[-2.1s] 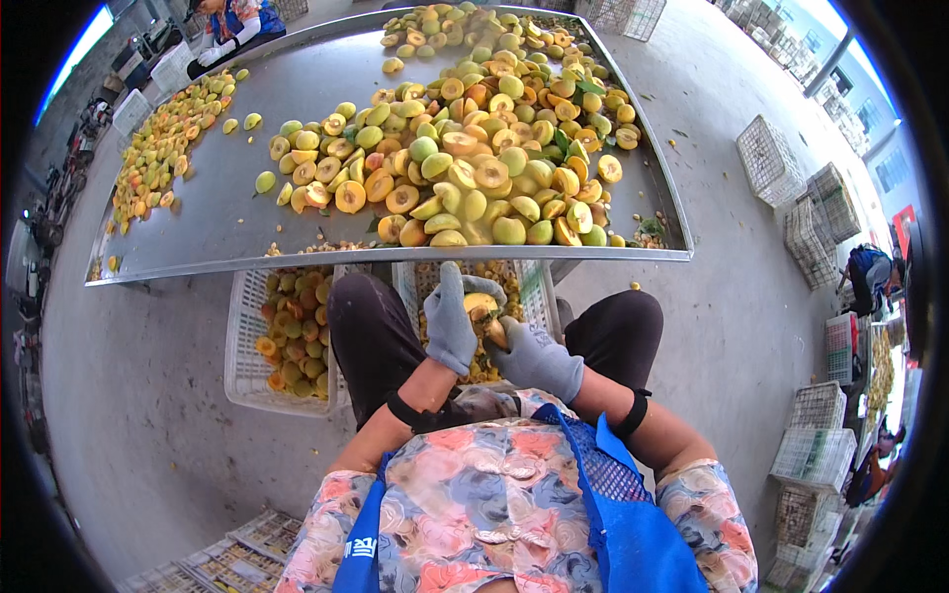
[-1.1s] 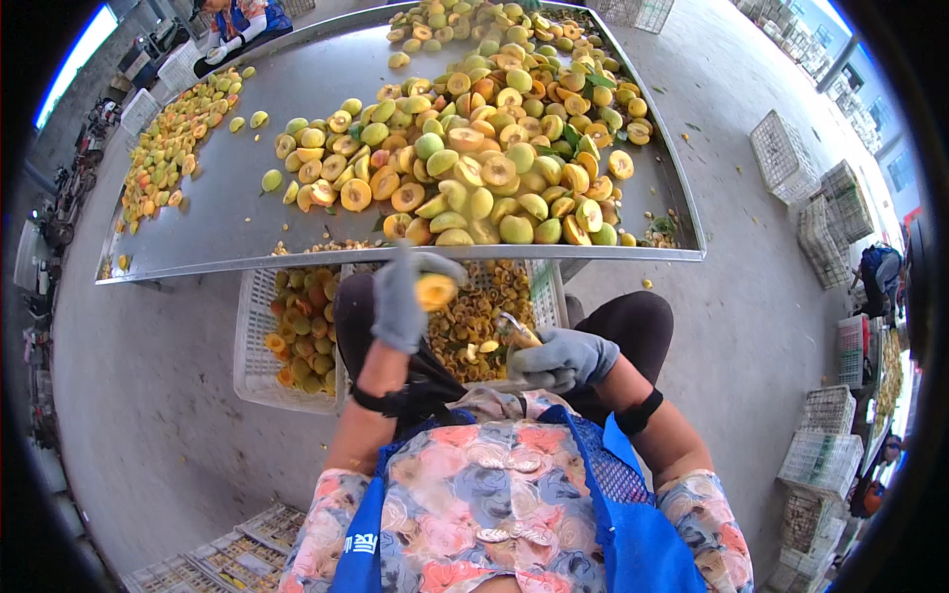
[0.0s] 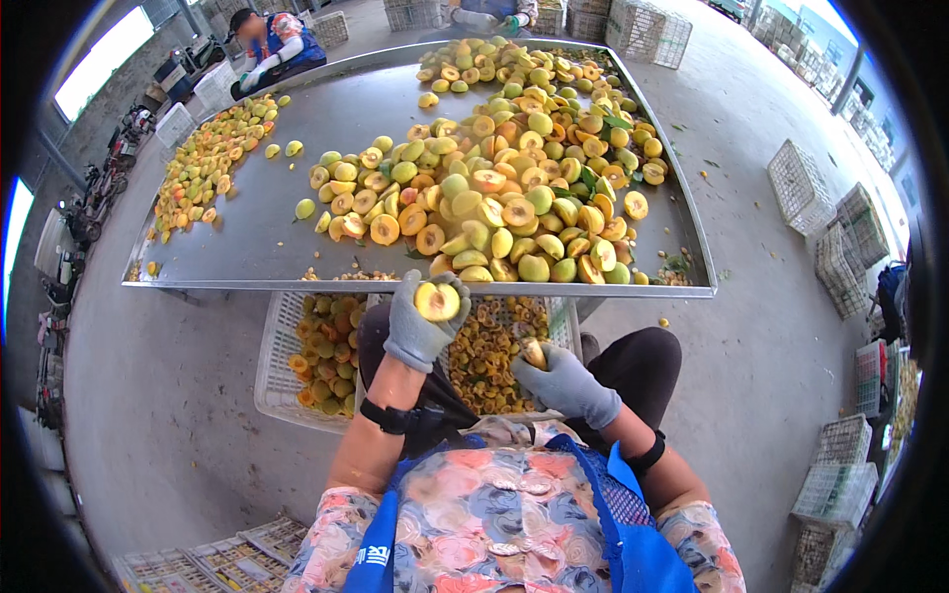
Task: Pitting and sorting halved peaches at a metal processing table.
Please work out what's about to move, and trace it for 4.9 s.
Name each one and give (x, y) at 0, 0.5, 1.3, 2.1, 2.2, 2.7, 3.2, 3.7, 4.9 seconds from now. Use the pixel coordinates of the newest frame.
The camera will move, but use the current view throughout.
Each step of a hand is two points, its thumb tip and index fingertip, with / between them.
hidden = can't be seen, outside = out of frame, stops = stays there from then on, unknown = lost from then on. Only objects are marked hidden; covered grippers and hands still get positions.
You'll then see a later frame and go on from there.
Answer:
small pitting knife with wooden handle: (532, 351) (507, 359) (505, 382) (499, 376) (503, 373) (505, 372) (522, 354) (543, 352) (501, 364)
yellow peach half: (437, 301) (485, 347) (490, 369) (487, 355) (489, 355) (491, 345) hidden hidden hidden
red-blushed peach half: (440, 265) (440, 265) (440, 265) (440, 265) (440, 265) (440, 265) (440, 265) (431, 262) (479, 348)
left hand: (413, 270)/(443, 275) (462, 305)/(502, 318) (473, 317)/(503, 355) (468, 305)/(492, 343) (470, 302)/(491, 342) (473, 297)/(488, 331) (374, 264)/(367, 254) (426, 252)/(427, 242) (459, 313)/(492, 319)
right hand: (514, 365)/(521, 373) (502, 374)/(514, 360) (497, 403)/(503, 388) (486, 405)/(496, 416) (489, 395)/(499, 411) (495, 399)/(506, 405) (518, 362)/(528, 356) (527, 358)/(538, 356) (497, 381)/(506, 361)

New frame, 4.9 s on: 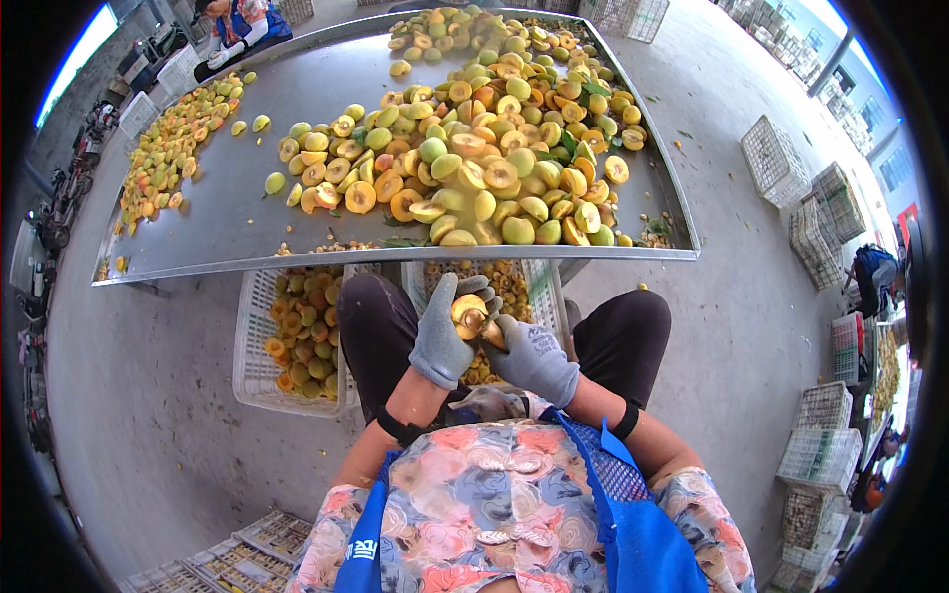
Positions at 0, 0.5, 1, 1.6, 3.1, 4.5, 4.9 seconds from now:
small pitting knife with wooden handle: (491, 331) (492, 334) (490, 337) (496, 354) (509, 307) (506, 345) (495, 360)
red-blushed peach half: (469, 314) (475, 319) (479, 315) (483, 332) hidden hidden hidden
yellow-green peach half: (427, 211) (427, 211) (427, 211) (427, 211) (446, 277) (501, 321) (488, 340)
left hand: (446, 278)/(480, 283) (452, 279)/(481, 291) (448, 267)/(489, 301) (467, 280)/(487, 330) (420, 243)/(448, 245) (473, 275)/(514, 302) (473, 291)/(511, 325)
right hand: (488, 348)/(495, 327) (483, 352)/(485, 340) (478, 359)/(482, 355) (484, 383)/(489, 391) (497, 318)/(506, 314) (495, 372)/(494, 371) (495, 387)/(498, 401)

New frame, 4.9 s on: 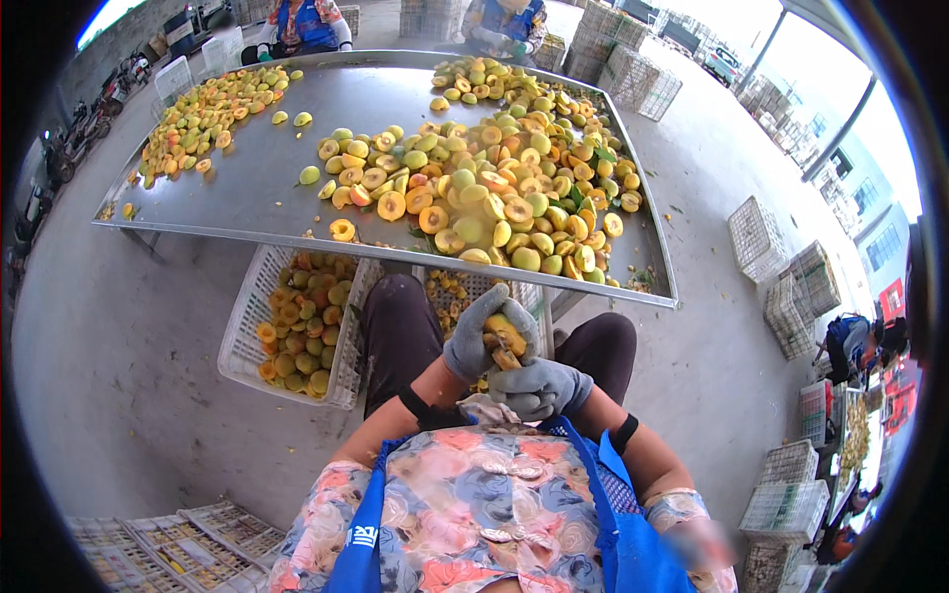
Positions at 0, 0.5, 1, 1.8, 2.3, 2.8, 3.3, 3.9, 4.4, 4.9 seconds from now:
small pitting knife with wooden handle: (503, 356) (533, 327) (518, 339) (500, 338) (541, 293) (540, 285) (513, 327) (510, 337) (507, 343) (514, 349)
yellow peach half: hidden hidden hidden hidden (485, 262) (488, 278) (500, 303) (512, 308) (511, 313) (510, 323)
left hand: (496, 291)/(525, 322) (309, 249)/(309, 247) (349, 230)/(338, 219) (356, 207)/(337, 198) (493, 280)/(494, 233) (473, 247)/(495, 245) (501, 279)/(505, 266) (518, 270)/(533, 287) (507, 268)/(527, 302) (514, 284)/(525, 305)
right hand: (501, 379)/(500, 394) (520, 340)/(515, 349) (507, 368)/(500, 359) (486, 344)/(489, 357) (526, 291)/(512, 298) (521, 292)/(522, 287) (507, 339)/(517, 324) (504, 353)/(507, 341) (493, 365)/(491, 366) (513, 373)/(515, 383)

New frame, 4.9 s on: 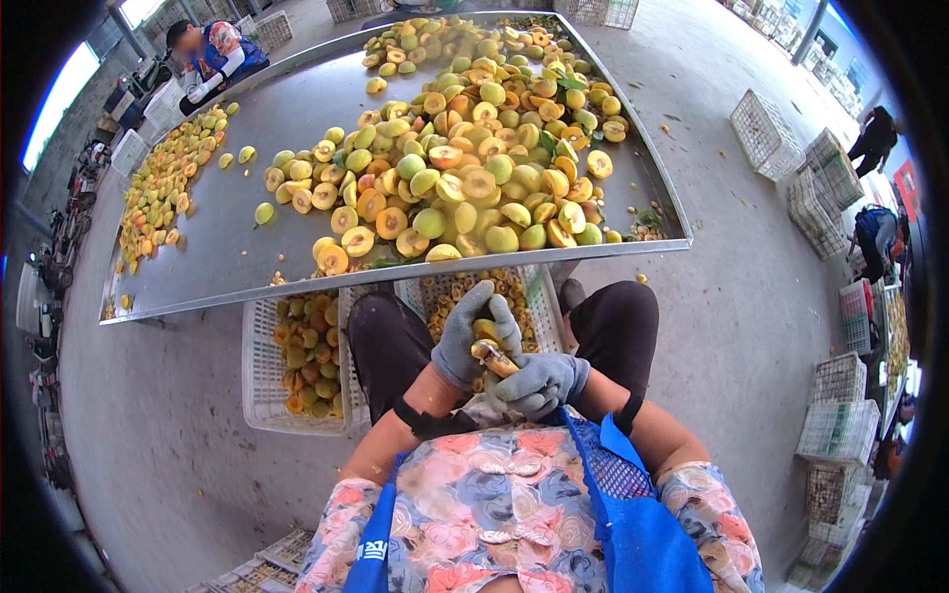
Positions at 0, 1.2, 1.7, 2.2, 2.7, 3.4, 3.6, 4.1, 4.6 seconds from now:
small pitting knife with wooden handle: (497, 360) (503, 323) (493, 323) (500, 336) (495, 352) (517, 310) (525, 312) (520, 325) (481, 322)
orange-yellow peach half: (332, 259) (343, 267) (459, 309) (480, 325) (485, 330) (378, 316) hidden hidden hidden
yellow peach half: (323, 248) (323, 248) (323, 248) (323, 248) (323, 248) (323, 248) (323, 248) (327, 239) (386, 290)
left hand: (483, 282)/(497, 310) (323, 251)/(341, 248) (433, 283)/(457, 278) (454, 278)/(484, 296) (463, 285)/(489, 310) (354, 286)/(376, 287) (274, 283)/(272, 275) (335, 241)/(323, 228) (357, 264)/(388, 261)
right hand: (499, 390)/(506, 397) (490, 330)/(500, 319) (485, 339)/(496, 313) (493, 354)/(503, 330) (484, 370)/(495, 365) (513, 335)/(506, 348) (511, 339)/(505, 349) (501, 341)/(511, 355) (468, 334)/(478, 325)

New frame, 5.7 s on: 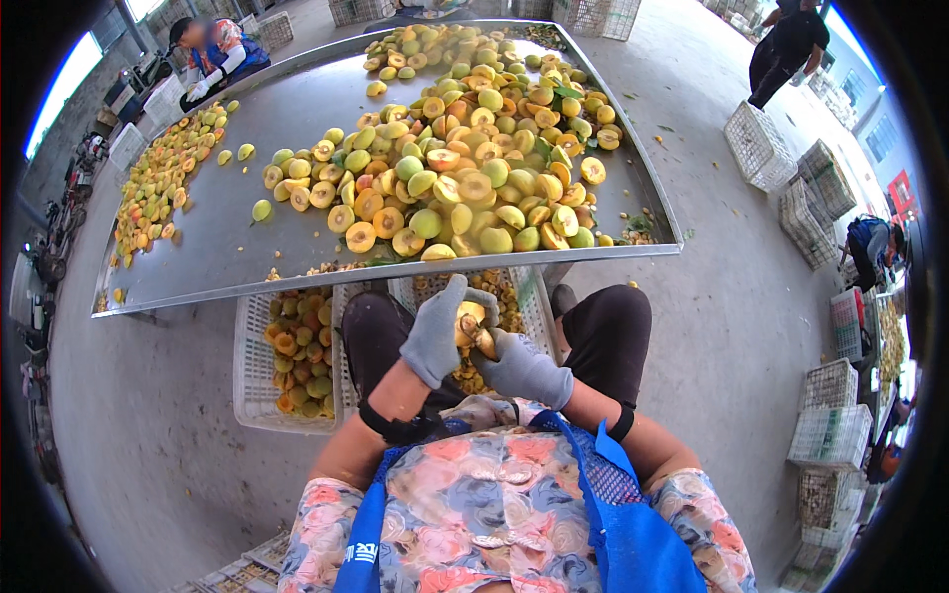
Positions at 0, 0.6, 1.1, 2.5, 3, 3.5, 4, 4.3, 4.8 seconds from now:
small pitting knife with wooden handle: (482, 339) (476, 346) (478, 347) (494, 334) (500, 331) (510, 327) (539, 306) (506, 312) (505, 321)
orange-yellow peach half: (360, 236) (360, 236) (360, 236) (360, 235) (357, 234) (407, 261) (472, 277) (477, 296) (489, 304)
left hand: (462, 285)/(495, 305) (445, 280)/(475, 315) (456, 279)/(484, 318) (363, 242)/(340, 223) (357, 228)/(354, 231) (375, 241)/(398, 230) (444, 241)/(477, 242) (448, 261)/(485, 262) (460, 264)/(497, 279)
right hand: (476, 356)/(483, 347) (465, 380)/(474, 388) (467, 372)/(474, 374) (485, 350)/(490, 349) (487, 344)/(494, 341) (498, 339)/(505, 338) (526, 314)/(536, 307) (498, 325)/(513, 314) (500, 339)/(511, 319)

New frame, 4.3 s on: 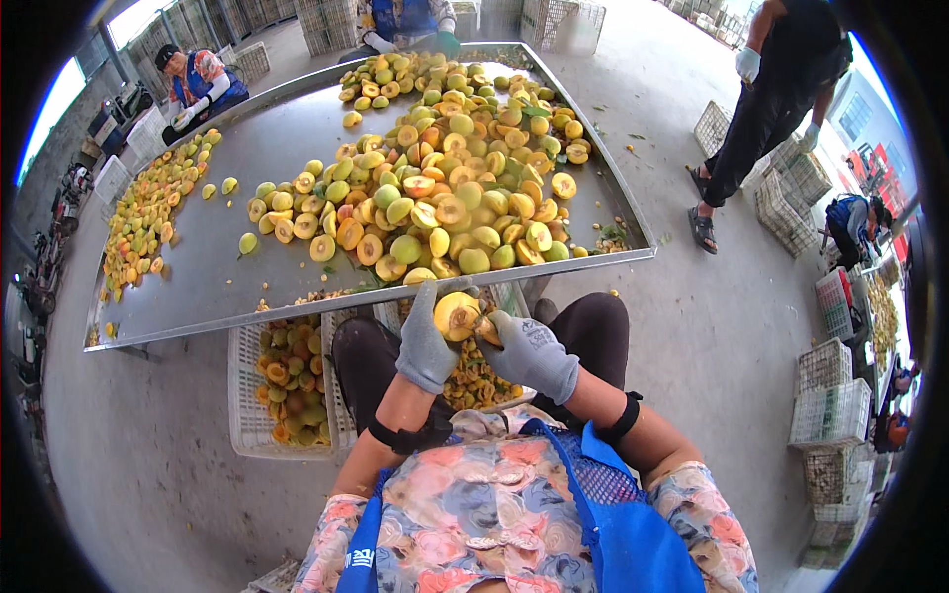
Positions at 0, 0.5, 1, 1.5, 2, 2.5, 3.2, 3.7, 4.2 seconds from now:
small pitting knife with wooden handle: (486, 329) (487, 339) (491, 345) (488, 341) (487, 354) (477, 360) (502, 338) stops
orange-yellow peach half: (457, 316) (470, 322) (476, 330) (475, 328) (477, 331) (470, 339) (385, 317) hidden hidden
left hand: (428, 285)/(463, 284) (439, 287)/(475, 298) (448, 292)/(479, 307) (444, 291)/(478, 305) (447, 291)/(481, 308) (450, 295)/(477, 324) (352, 288)/(386, 299) (316, 254)/(297, 252) (321, 247)/(336, 248)
right hand: (480, 342)/(494, 331) (484, 356)/(493, 337) (487, 359)/(497, 340) (494, 352)/(497, 337) (471, 371)/(472, 371) (480, 407)/(464, 404) (485, 354)/(490, 370) (482, 345)/(488, 357) (490, 349)/(498, 355)

